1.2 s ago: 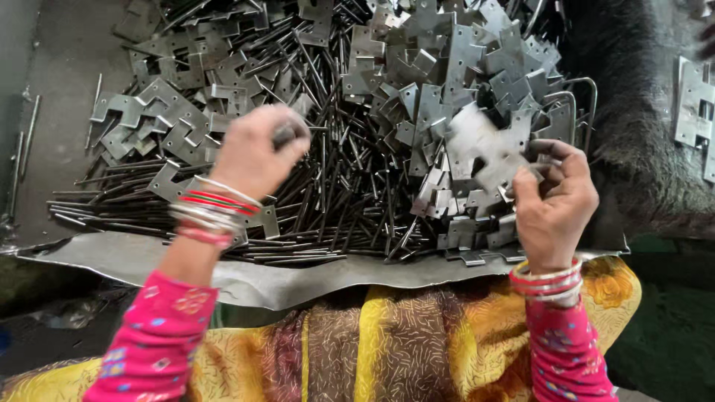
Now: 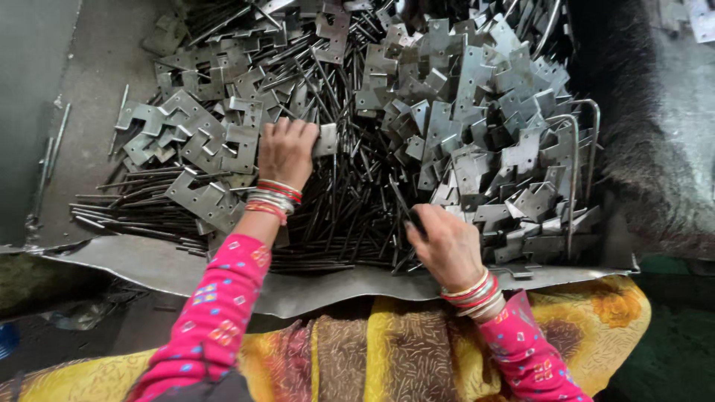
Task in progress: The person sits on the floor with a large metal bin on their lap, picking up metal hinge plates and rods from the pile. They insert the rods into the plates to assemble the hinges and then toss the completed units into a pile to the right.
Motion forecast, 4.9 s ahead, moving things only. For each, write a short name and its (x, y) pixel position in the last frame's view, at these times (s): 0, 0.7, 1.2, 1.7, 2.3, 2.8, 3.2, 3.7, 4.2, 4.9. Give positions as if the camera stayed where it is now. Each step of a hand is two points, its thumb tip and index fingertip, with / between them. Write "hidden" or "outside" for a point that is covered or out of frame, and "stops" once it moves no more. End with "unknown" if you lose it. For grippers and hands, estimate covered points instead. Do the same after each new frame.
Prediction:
notched steel hinge plate: (313, 140) (371, 199) (340, 224) (336, 222) (609, 84) outside outside stops
notched steel hinge plate: (404, 210) (389, 213) (353, 230) (349, 223) (627, 92) outside outside stops
notched steel hinge plate: (206, 201) (206, 201) (206, 201) (206, 201) (253, 170) (258, 163) (257, 199) (284, 206) (295, 225) (265, 211)
notched steel hinge plate: hidden hidden hidden hidden hidden hidden (508, 139) (421, 190) (391, 228) (379, 221)
left hand: (304, 141)/(313, 131) (358, 151)/(391, 170) (357, 173)/(383, 183) (217, 186)/(205, 185) (238, 182)/(212, 157) (252, 166)/(237, 157) (254, 160)/(280, 189) (310, 227)/(293, 218) (297, 232)/(298, 228) (312, 181)/(328, 190)
right hand: (408, 225)/(416, 213) (390, 202)/(396, 184) (382, 233)/(375, 213) (376, 220)/(374, 205) (611, 126)/(626, 122) (711, 93)/outside (449, 168)/(477, 143) (428, 187)/(428, 165) (395, 245)/(420, 234) (404, 216)/(402, 208)

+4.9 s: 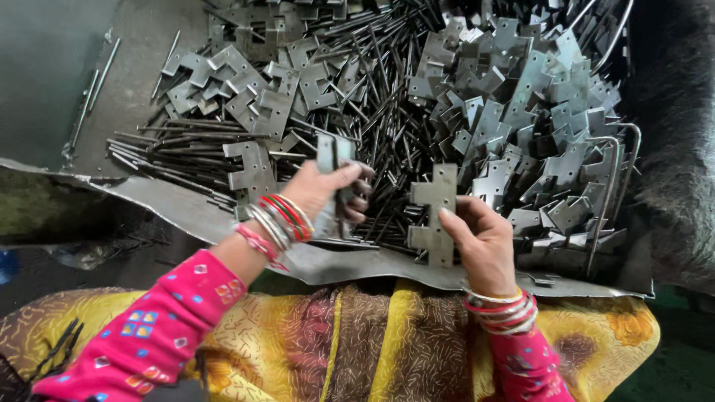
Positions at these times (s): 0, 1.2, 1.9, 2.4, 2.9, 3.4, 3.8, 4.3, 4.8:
notched steel hinge plate: (333, 184) (383, 196) outside outside hidden hidden hidden hidden hidden
notched steel hinge plate: (437, 214) (398, 198) outside outside hidden hidden hidden hidden hidden
thin steel hinge rod: (337, 188) (407, 197) hidden hidden hidden hidden hidden hidden hidden
notched steel hinge plate: (251, 173) (247, 154) (303, 111) (370, 124) (348, 123) (310, 152) (306, 75) (380, 194) (377, 201)
notched steel hinge plate: hidden hidden hidden hidden (497, 183) (496, 193) (497, 207) (432, 205) (392, 209)
thin steel hinge rod: hidden hidden hidden hidden hidden hidden (346, 123) (388, 219) (395, 223)
left hand: (356, 164)/(367, 175) (273, 159)/(232, 141) (292, 120)/(278, 112) (338, 163)/(351, 143) (350, 169)/(359, 144) (318, 151)/(325, 143) (325, 89)/(336, 94) (387, 171)/(397, 185) (380, 171)/(404, 174)
right hand: (442, 214)/(440, 205) (400, 215)/(398, 201) outside (634, 159)/(641, 161) (483, 200)/(518, 179) (489, 204)/(515, 183) (489, 216)/(512, 195) (438, 200)/(441, 182) (404, 223)/(400, 202)

